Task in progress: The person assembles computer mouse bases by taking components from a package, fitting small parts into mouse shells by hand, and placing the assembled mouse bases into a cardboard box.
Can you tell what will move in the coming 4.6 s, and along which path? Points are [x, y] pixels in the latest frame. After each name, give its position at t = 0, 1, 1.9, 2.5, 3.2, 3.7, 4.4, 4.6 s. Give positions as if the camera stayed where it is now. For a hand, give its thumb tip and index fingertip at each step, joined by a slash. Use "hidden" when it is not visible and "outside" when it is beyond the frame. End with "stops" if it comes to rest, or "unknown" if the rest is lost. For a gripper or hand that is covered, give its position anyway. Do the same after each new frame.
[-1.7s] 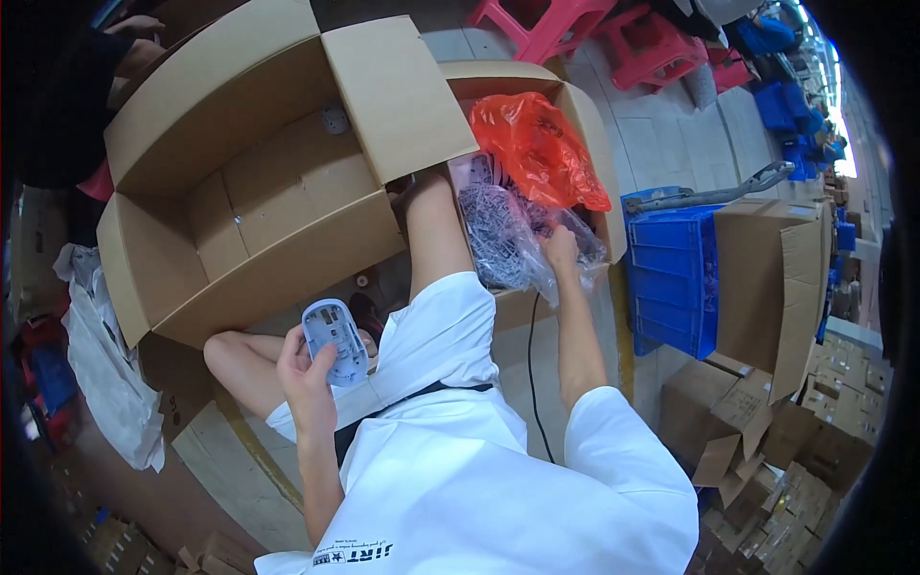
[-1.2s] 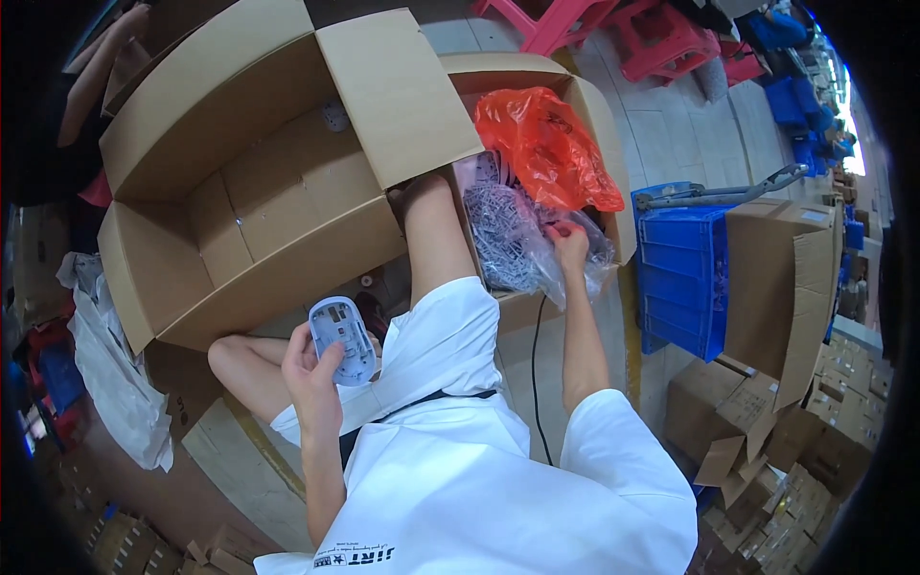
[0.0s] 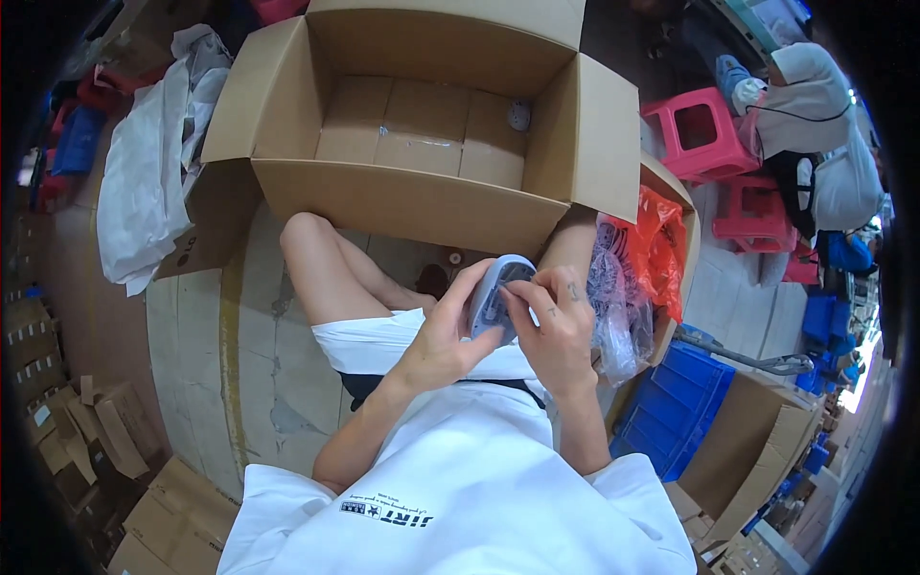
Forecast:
light blue mouse shell: [497, 298] [526, 210] [499, 109] stops
light blue mouse shell: hidden hidden hidden hidden [515, 338] [495, 324] [471, 299] [459, 296]
small gray plastic strip: hidden hidden hidden hidden hidden hidden [571, 287] [520, 276]
left hand: [494, 334]/[502, 266] [509, 186]/[518, 188] [470, 156]/[466, 166] [463, 233]/[465, 234] [530, 315]/[540, 317] [508, 294]/[521, 295] [456, 261]/[487, 274] [434, 260]/[471, 265]
right hand: [514, 290]/[519, 285] [544, 236]/[542, 225] [564, 249]/[561, 251] [593, 233]/[596, 233] [628, 306]/[626, 302] [620, 303]/[621, 306] [574, 288]/[575, 287] [524, 283]/[522, 277]

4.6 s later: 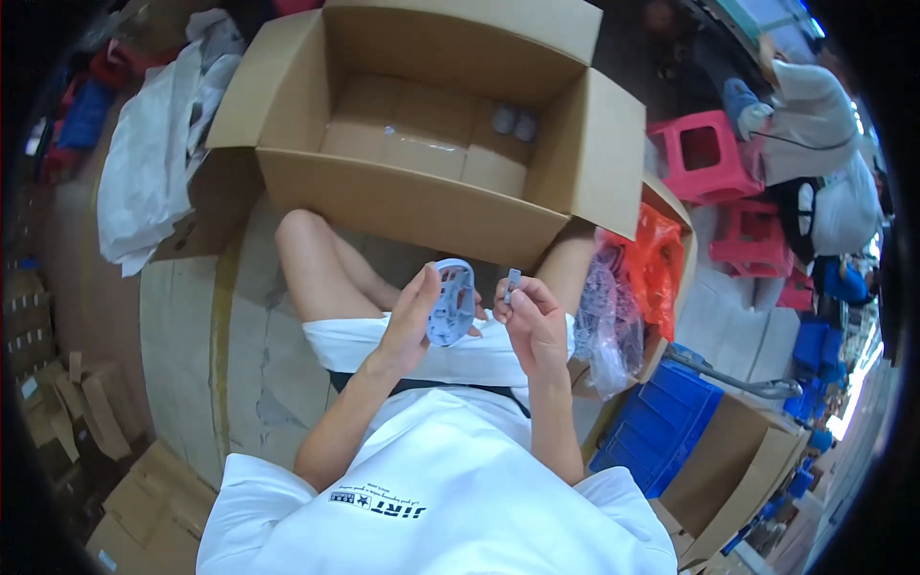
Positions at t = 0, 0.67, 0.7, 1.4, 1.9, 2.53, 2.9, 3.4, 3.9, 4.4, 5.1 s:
light blue mouse shell: [450, 302] [441, 304] [442, 305] [469, 323] [434, 308] [485, 290] [496, 302] [503, 306] [443, 301] [433, 300] [448, 297]
small gray plastic strip: [512, 286] [481, 329] [483, 336] [476, 310] hidden hidden hidden hidden hidden hidden hidden
left hand: [428, 264]/[464, 272] [407, 265]/[459, 273] [409, 265]/[461, 274] [440, 276]/[483, 284] [412, 268]/[453, 284] [462, 242]/[499, 274] [476, 251]/[510, 284] [485, 266]/[517, 280] [468, 311]/[460, 271] [462, 310]/[453, 273] [445, 319]/[457, 265]
right hand: [515, 292]/[514, 287] [494, 327]/[492, 324] [494, 328]/[492, 324] [490, 313]/[494, 307] [635, 303]/[627, 306] [622, 253]/[624, 261] [640, 258]/[637, 260] [635, 294]/[635, 293] [496, 322]/[499, 324] [490, 322]/[490, 322] [493, 318]/[497, 313]

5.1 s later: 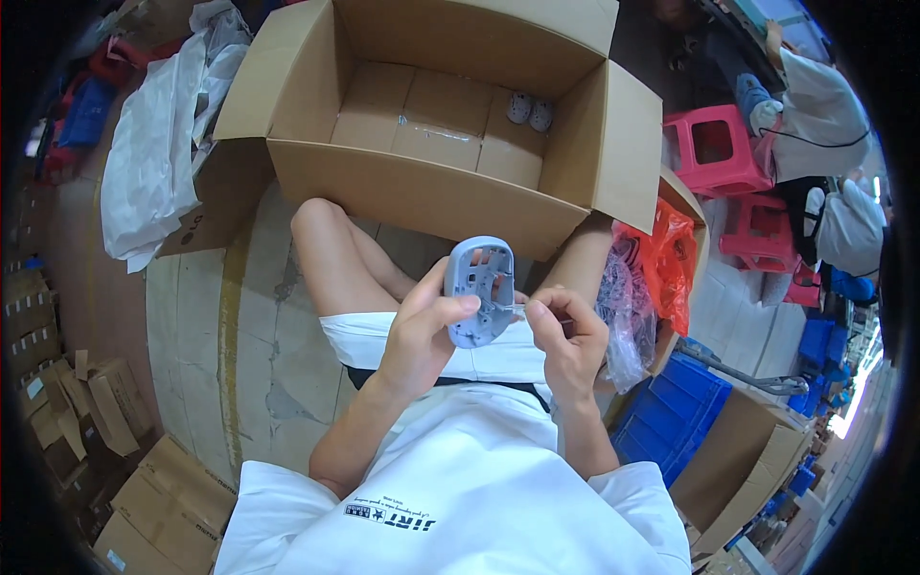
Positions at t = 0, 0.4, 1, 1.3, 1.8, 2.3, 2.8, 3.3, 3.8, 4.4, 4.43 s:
light blue mouse shell: [480, 292] [490, 293] [496, 294] [499, 293] [492, 297] [459, 279] [466, 278] [503, 302] [514, 313] stops
left hand: [479, 315]/[488, 260] [477, 350]/[489, 260] [483, 349]/[497, 263] [489, 348]/[501, 263] [486, 308]/[482, 267] [449, 284]/[442, 251] [452, 272]/[445, 242] [489, 306]/[491, 267] [499, 321]/[502, 277] [493, 323]/[495, 279] [492, 324]/[495, 279]
right hand: [524, 314]/[528, 309] [517, 311]/[518, 309] [507, 306]/[510, 302] [509, 307]/[513, 301] [509, 321]/[516, 311] [474, 292]/[485, 274] [486, 291]/[488, 287] [516, 306]/[525, 309] [526, 319]/[536, 317] stops

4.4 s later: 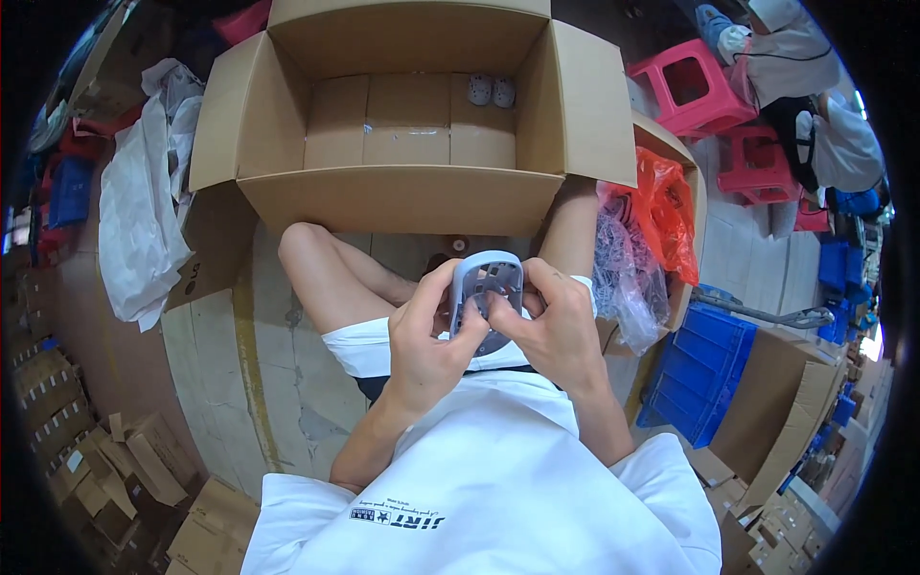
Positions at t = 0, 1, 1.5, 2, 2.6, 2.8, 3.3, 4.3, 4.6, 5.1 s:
light blue mouse shell: [487, 299] [468, 275] [469, 282] [482, 295] [492, 301] [478, 296] [462, 279] [492, 283] [495, 282] [497, 289]
small gray plastic strip: hidden [549, 286] [550, 297] [543, 313] hidden hidden hidden hidden hidden hidden
small gray button piece: hidden hidden hidden hidden hidden hidden hidden [591, 274] [518, 291] [514, 289]
left hand: [472, 314]/[464, 268] [463, 281]/[453, 237] [456, 305]/[454, 247] [468, 332]/[463, 255] [487, 348]/[484, 266] [475, 312]/[475, 259] [448, 290]/[444, 253] [486, 295]/[479, 251] [499, 299]/[484, 249] [513, 300]/[497, 266]
right hand: [498, 303]/[512, 297] [548, 270]/[531, 261] [552, 283]/[530, 271] [558, 305]/[554, 289] [505, 292]/[505, 285] [494, 292]/[494, 284] [602, 284]/[604, 283] [604, 281]/[597, 279] [530, 298]/[531, 301] [531, 301]/[533, 302]

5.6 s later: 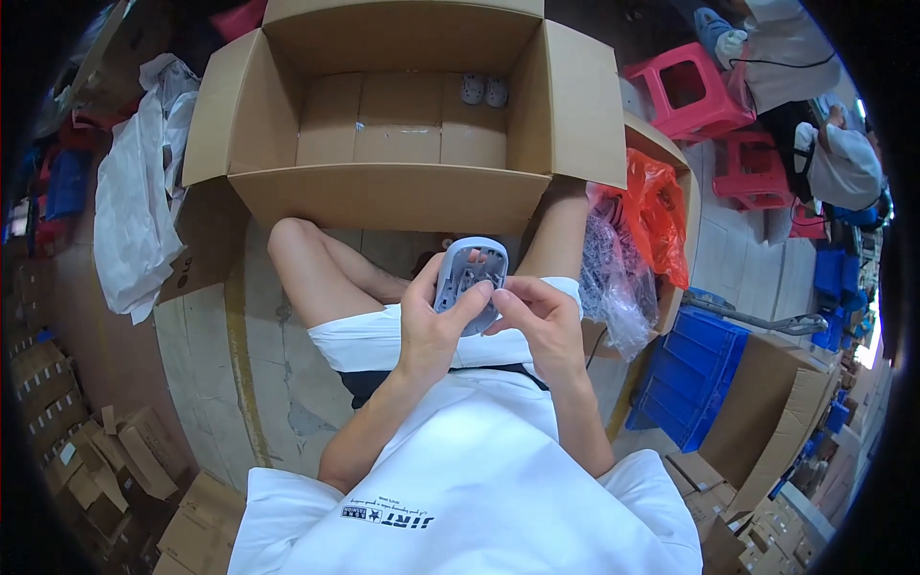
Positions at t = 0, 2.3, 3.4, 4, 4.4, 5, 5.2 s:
light blue mouse shell: [471, 285] [432, 94] [447, 86] stops
light blue mouse shell: hidden hidden [598, 223] [494, 248] [492, 249] [476, 273] [471, 279]
left hand: [485, 289]/[480, 261] [418, 96]/[410, 88] [509, 226]/[511, 207] [509, 242]/[506, 236] [504, 241]/[503, 233] [493, 287]/[481, 254] [484, 289]/[474, 261]
right hand: [500, 295]/[493, 289] [548, 253]/[544, 252] [599, 231]/[606, 229] [593, 196]/[591, 192] [608, 200]/[606, 198] [509, 288]/[509, 289] [496, 292]/[499, 293]

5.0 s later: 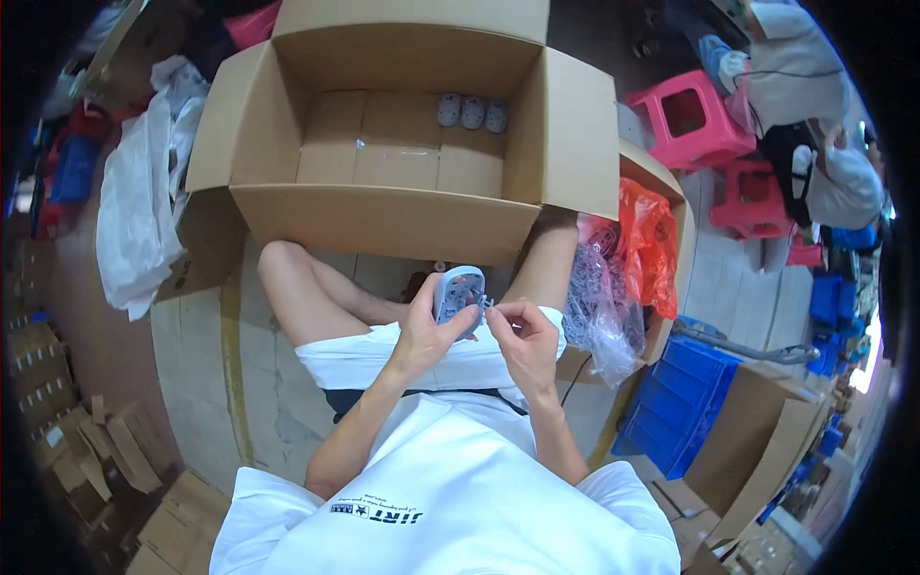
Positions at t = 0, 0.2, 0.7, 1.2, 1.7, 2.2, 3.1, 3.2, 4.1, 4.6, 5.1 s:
light blue mouse shell: [460, 299] [455, 305] [449, 311] [441, 302] [461, 299] [464, 277] [488, 291] [487, 296] [420, 304] [438, 298] [453, 297]
red plastic bag: [648, 244] [648, 244] [648, 244] [648, 244] [648, 244] [648, 244] [626, 252] stops
left hand: [475, 313]/[466, 281] [466, 316]/[458, 287] [457, 312]/[459, 292] [453, 299]/[463, 280] [465, 304]/[477, 279] [475, 289]/[478, 256] [493, 303]/[494, 277] [494, 309]/[496, 281] [435, 308]/[434, 282] [455, 303]/[451, 279] [470, 306]/[468, 277]
right hand: [490, 315]/[491, 316] [478, 319]/[480, 320] [477, 311]/[475, 318] [470, 316]/[456, 332] [483, 303]/[467, 326] [622, 252]/[612, 251] [626, 225]/[626, 229] [643, 234]/[642, 236] [589, 279]/[589, 274] [568, 289]/[569, 280] [574, 287]/[569, 276]

